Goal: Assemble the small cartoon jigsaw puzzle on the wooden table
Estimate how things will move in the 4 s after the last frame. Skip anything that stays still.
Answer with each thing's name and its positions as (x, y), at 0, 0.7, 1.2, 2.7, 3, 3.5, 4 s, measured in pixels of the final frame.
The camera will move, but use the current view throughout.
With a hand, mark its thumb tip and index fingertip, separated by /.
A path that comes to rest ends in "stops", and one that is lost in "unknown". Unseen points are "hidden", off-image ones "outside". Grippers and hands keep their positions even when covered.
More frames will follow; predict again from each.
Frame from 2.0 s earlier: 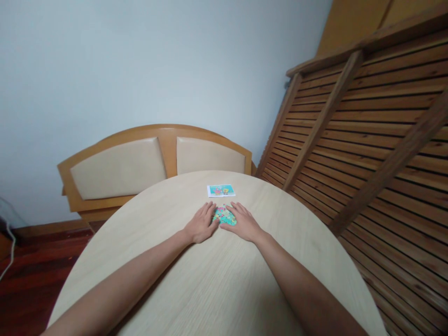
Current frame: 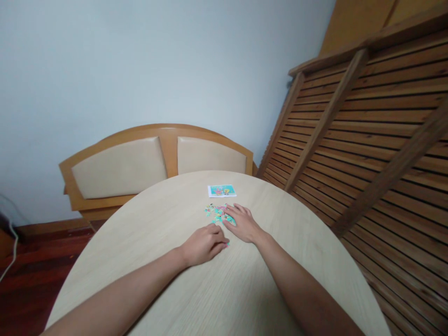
left hand: (227, 246)/(230, 246) (219, 239)/(226, 241) (221, 243)/(225, 242) (222, 236)/(227, 234) (223, 237)/(229, 237) (224, 238)/(230, 237) (217, 230)/(223, 227)
right hand: (224, 221)/(222, 211) (224, 222)/(222, 215) (228, 221)/(227, 220) (231, 245)/(225, 234) (231, 243)/(225, 232) (229, 241)/(225, 238) (247, 221)/(243, 218)

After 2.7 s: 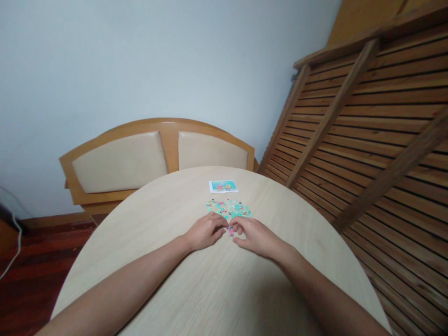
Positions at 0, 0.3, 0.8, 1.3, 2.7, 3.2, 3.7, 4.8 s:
left hand: (226, 230)/(231, 229) (227, 232)/(232, 231) (228, 232)/(234, 232) (220, 225)/(226, 221) (223, 227)/(225, 216) (227, 230)/(230, 221) (224, 227)/(229, 223) (229, 234)/(237, 229)
right hand: (235, 239)/(228, 229) (234, 238)/(229, 226) (233, 235)/(229, 232) (251, 216)/(247, 213) (253, 214)/(250, 215) (253, 215)/(250, 214) (243, 221)/(239, 219) (239, 224)/(237, 226)

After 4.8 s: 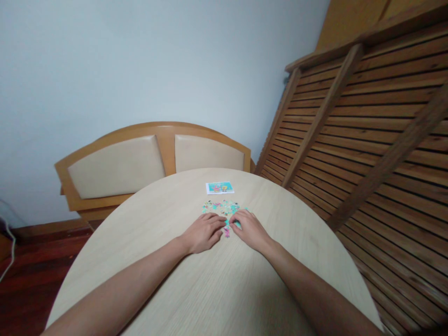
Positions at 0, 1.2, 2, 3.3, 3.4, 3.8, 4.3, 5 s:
left hand: (222, 233)/(230, 228) (214, 222)/(215, 211) (213, 224)/(221, 216) (223, 249)/(233, 247) (223, 250)/(233, 247) (224, 247)/(232, 247) stops
right hand: (232, 223)/(230, 225) (222, 207)/(221, 201) (227, 221)/(220, 219) (233, 229)/(228, 231) stops

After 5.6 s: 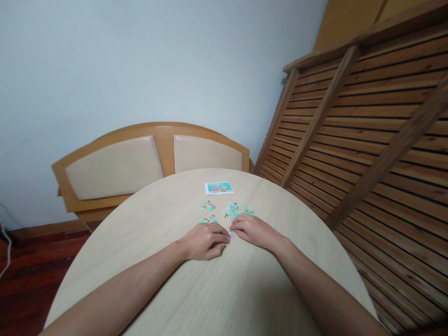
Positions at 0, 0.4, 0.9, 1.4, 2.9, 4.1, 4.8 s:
left hand: (223, 246)/(230, 247) (223, 246)/(230, 247) (223, 246)/(230, 247) (223, 247)/(230, 247) (211, 221)/(215, 217) (218, 225)/(218, 215) (215, 223)/(218, 220)
right hand: (234, 231)/(229, 232) (236, 229)/(229, 233) (236, 230)/(230, 234) (237, 229)/(231, 234) (233, 236)/(230, 233) (228, 240)/(223, 224) (239, 224)/(235, 213)

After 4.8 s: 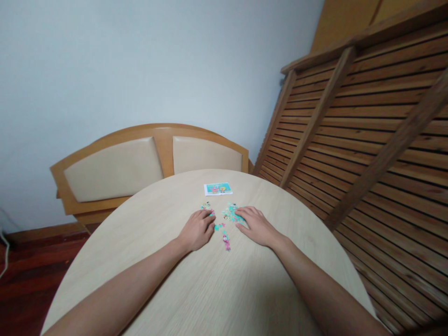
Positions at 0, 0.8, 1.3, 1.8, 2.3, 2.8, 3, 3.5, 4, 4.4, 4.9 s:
left hand: (213, 223)/(216, 220) (223, 246)/(231, 246) (221, 237)/(224, 241) (222, 241)/(225, 237) (221, 240)/(226, 242) (220, 241)/(224, 244) (220, 237)/(225, 236) (221, 233)/(226, 230) (216, 231)/(223, 233) (218, 234)/(222, 228) (223, 240)/(222, 232)
right hand: (237, 224)/(233, 214) (230, 228)/(231, 231) (230, 233)/(230, 237) (229, 238)/(228, 238) (230, 241)/(229, 240) (229, 243)/(230, 241) (228, 245)/(230, 241) (228, 246)/(229, 240) (231, 246)/(228, 235) stops

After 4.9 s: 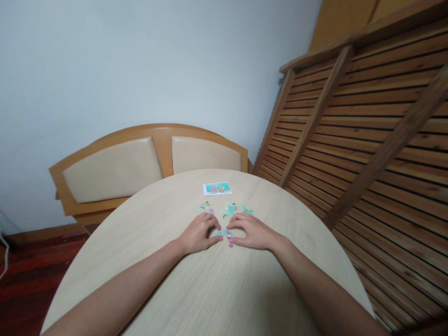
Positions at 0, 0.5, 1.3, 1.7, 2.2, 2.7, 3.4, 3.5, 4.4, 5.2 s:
left hand: (222, 239)/(221, 231) (223, 239)/(221, 236) (221, 239)/(223, 236) (223, 241)/(223, 233) (224, 242)/(224, 234) (226, 241)/(226, 234) (226, 241)/(226, 241) (226, 242)/(226, 242) (227, 242)/(225, 243) (223, 246)/(234, 246)
right hand: (230, 242)/(227, 232) (230, 241)/(227, 232) (230, 241)/(227, 232) (230, 241)/(227, 232) (229, 241)/(227, 233) (227, 243)/(228, 233) (226, 243)/(229, 233) (227, 243)/(229, 233) (226, 243)/(229, 234) (233, 223)/(232, 207)

